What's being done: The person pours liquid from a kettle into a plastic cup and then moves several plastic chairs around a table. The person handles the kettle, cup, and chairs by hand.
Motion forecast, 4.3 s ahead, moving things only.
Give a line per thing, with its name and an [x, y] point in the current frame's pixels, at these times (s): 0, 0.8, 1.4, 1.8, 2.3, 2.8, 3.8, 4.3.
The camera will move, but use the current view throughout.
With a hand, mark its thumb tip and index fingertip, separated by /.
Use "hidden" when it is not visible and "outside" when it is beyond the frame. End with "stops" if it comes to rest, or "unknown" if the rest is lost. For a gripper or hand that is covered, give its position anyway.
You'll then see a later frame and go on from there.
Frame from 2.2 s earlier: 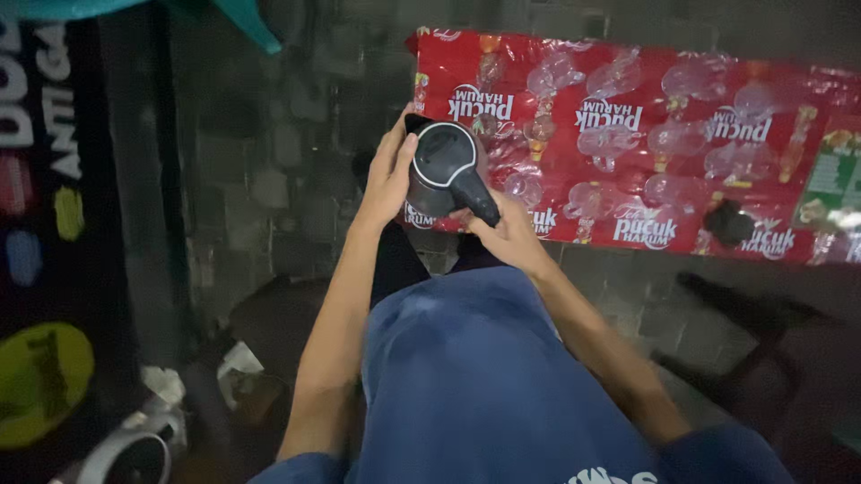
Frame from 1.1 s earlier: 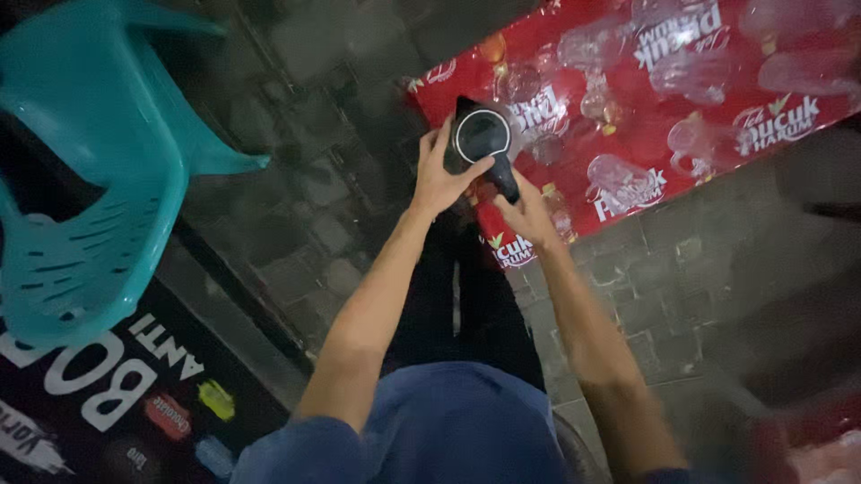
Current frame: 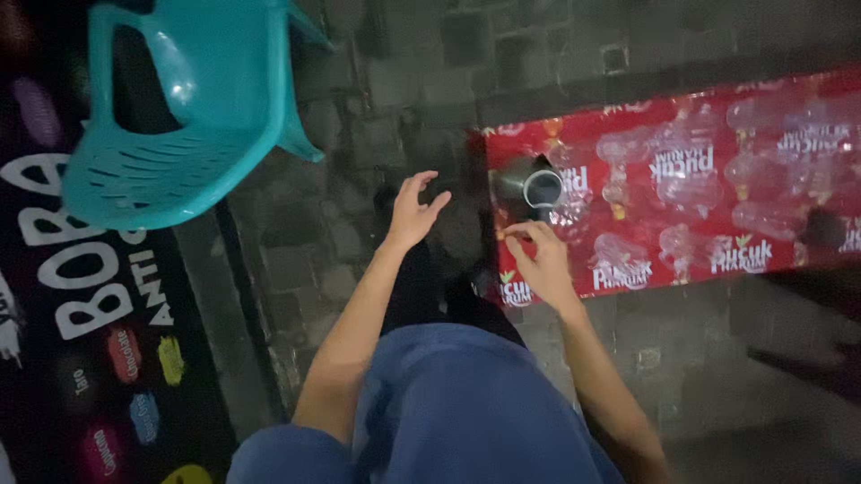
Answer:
teal plastic armchair: [188, 114] [188, 114] [215, 114] [262, 102] [280, 102] [290, 103] [456, 34] [540, 12]
left hand: [451, 194]/[437, 170] [215, 224]/[178, 260] [235, 183]/[263, 178] [310, 165]/[364, 160] [261, 177]/[262, 197] [297, 185]/[280, 198] [386, 89]/[369, 75] [452, 12]/outside
right hand: [511, 240]/[511, 229] [297, 188]/[309, 185] [295, 162]/[322, 182] [333, 123]/[340, 102] [349, 108]/[387, 101] [359, 109]/[386, 88] [517, 103]/[555, 103] [569, 101]/[576, 100]

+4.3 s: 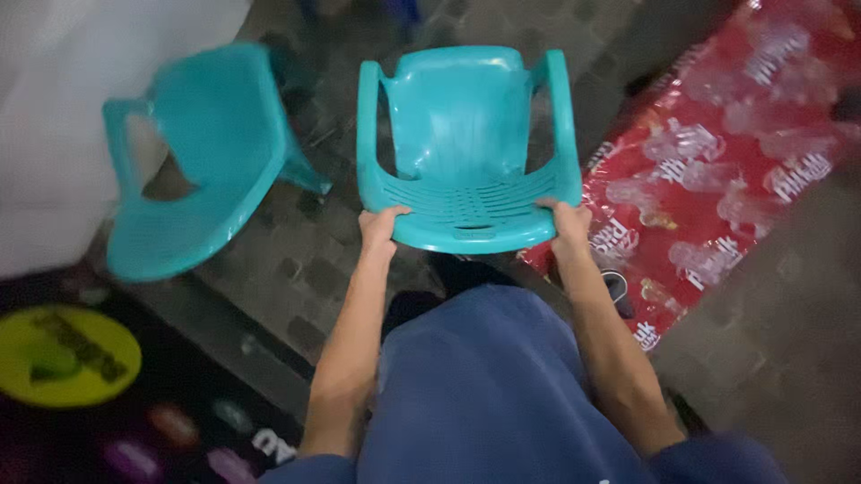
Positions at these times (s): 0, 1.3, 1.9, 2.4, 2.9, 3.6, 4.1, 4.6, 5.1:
teal plastic armchair: [465, 159] [529, 112] [545, 93] [530, 109] [512, 124] [501, 147] [495, 148] [499, 142] [500, 140]
left hand: [409, 204]/[396, 193] [472, 72]/[473, 65] [492, 31]/[487, 25] [486, 31]/[489, 24] [503, 28]/[522, 11] [489, 54]/[510, 46] [480, 53]/[498, 21] [476, 38]/[491, 12] [474, 33]/[487, 12]
right hand: [537, 194]/[539, 186] [518, 191]/[528, 199] [564, 181]/[538, 183] [493, 187]/[490, 196] [439, 169]/[443, 179] [424, 168]/[429, 182] [423, 168]/[417, 175] [420, 171]/[410, 169] [423, 160]/[412, 172]

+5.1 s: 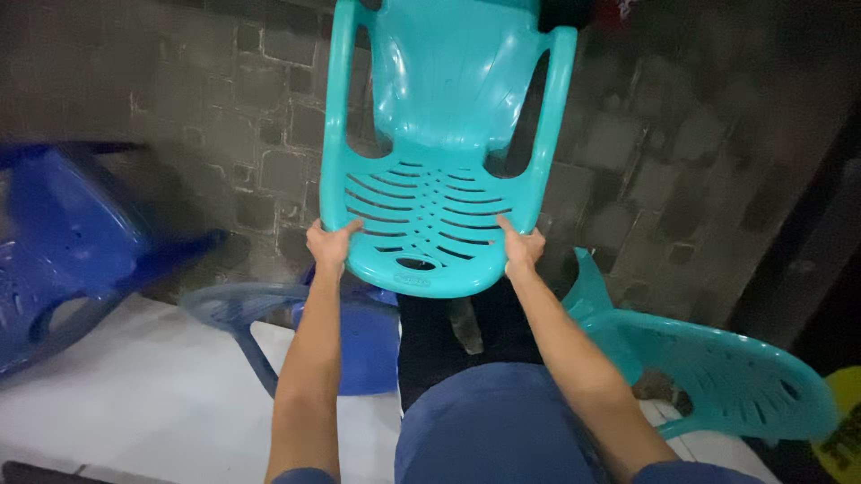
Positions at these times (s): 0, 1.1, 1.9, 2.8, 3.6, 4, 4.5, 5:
left hand: [362, 219]/[340, 214] [379, 210]/[321, 179] [375, 211]/[321, 181] [372, 211]/[320, 180] [372, 211]/[321, 184] [372, 207]/[334, 174] [396, 204]/[379, 179] [485, 162]/[471, 144]
right hand: [496, 212]/[510, 215] [503, 214]/[518, 210] [504, 212]/[512, 209] [505, 211]/[510, 216] [516, 202]/[527, 221] [502, 223]/[525, 193] [540, 185]/[545, 180] [642, 124]/[639, 118]

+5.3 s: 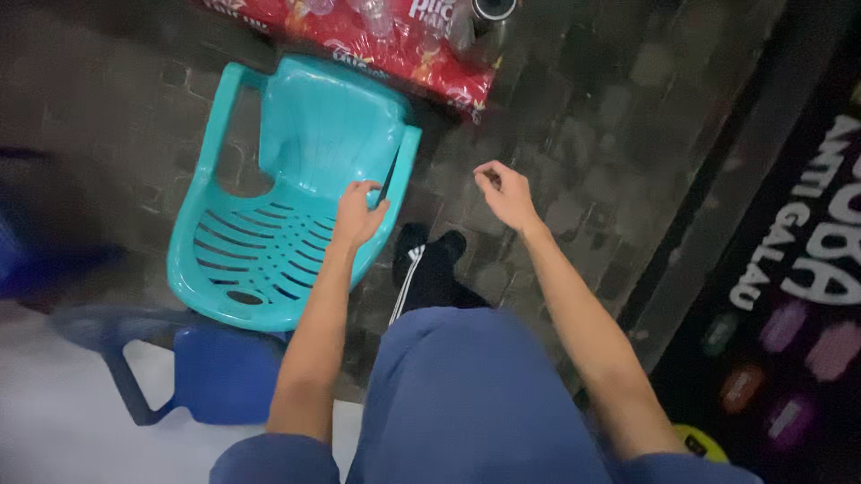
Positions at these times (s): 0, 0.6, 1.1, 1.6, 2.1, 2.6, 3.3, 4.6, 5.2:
steel kettle with black lid and handle: [483, 17] [483, 17] [483, 17] [484, 31] [497, 39] stops
left hand: [388, 199]/[379, 182] [425, 125]/[419, 115] [487, 102]/[469, 96] [503, 68]/[478, 73] [495, 50]/[460, 64] [504, 62]/[468, 60] [487, 71]/[463, 64] [475, 68]/[476, 72] [477, 61]/[475, 68]
right hand: [480, 176]/[479, 171] [548, 77]/[546, 67] [549, 35]/outside [524, 26]/outside [542, 63]/[545, 52] [553, 83]/[553, 75] [546, 87]/[560, 84] [544, 71]/[554, 73] [545, 74]/[558, 71]

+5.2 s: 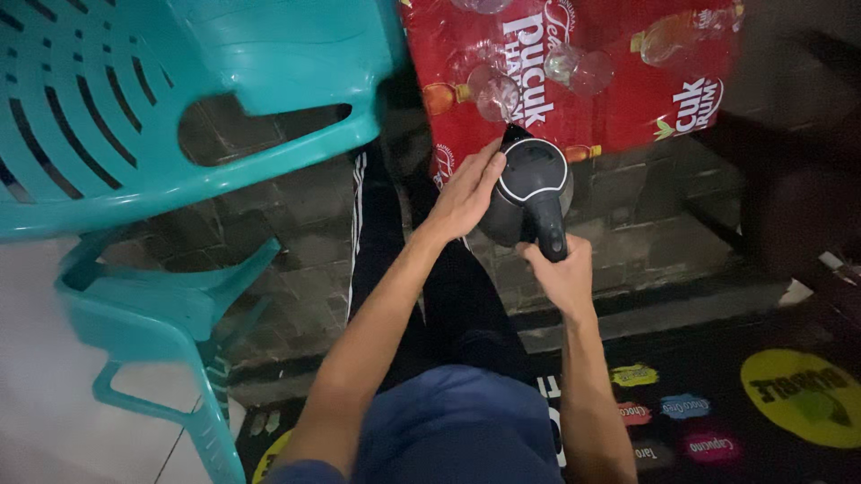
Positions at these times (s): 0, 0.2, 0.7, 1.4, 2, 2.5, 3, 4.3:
steel kettle with black lid and handle: [527, 188] [528, 188] [529, 186] [528, 183] [559, 183] [616, 169] [644, 173] [640, 133]
left hand: [497, 159]/[494, 140] [499, 157]/[495, 137] [500, 153]/[495, 135] [502, 160]/[495, 130] [527, 172]/[517, 130] [521, 156]/[504, 126] [512, 115]/[484, 64] [504, 45]/outside
right hand: [523, 246]/[532, 258] [522, 246]/[532, 257] [527, 241]/[535, 251] [526, 239]/[531, 252] [532, 238]/[537, 251] [577, 225]/[581, 238] [596, 234]/[600, 247] [579, 203]/[619, 212]

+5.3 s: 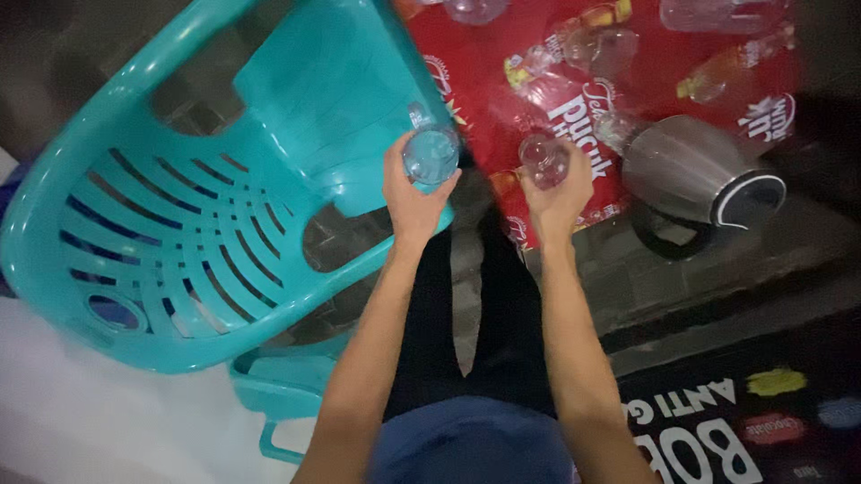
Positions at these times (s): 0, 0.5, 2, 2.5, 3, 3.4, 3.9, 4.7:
small clear cup: [543, 159] [527, 77] hidden [529, 45] stops
clear plastic mug with handle: [430, 156] [419, 158] [430, 156] [415, 136] [423, 141] [481, 147] [547, 155] [524, 190]
clear plastic mug: [475, 8] [475, 8] [475, 8] outside outside outside hidden hidden
left hand: [457, 171]/[411, 130] [447, 173]/[400, 134] [454, 174]/[410, 129] [440, 157]/[394, 108] [447, 159]/[403, 109] [497, 172]/[469, 116] [551, 182]/[543, 122] [533, 218]/[519, 161]
right hand: [525, 170]/[557, 143] [507, 91]/[555, 36] [471, 45]/outside unknown

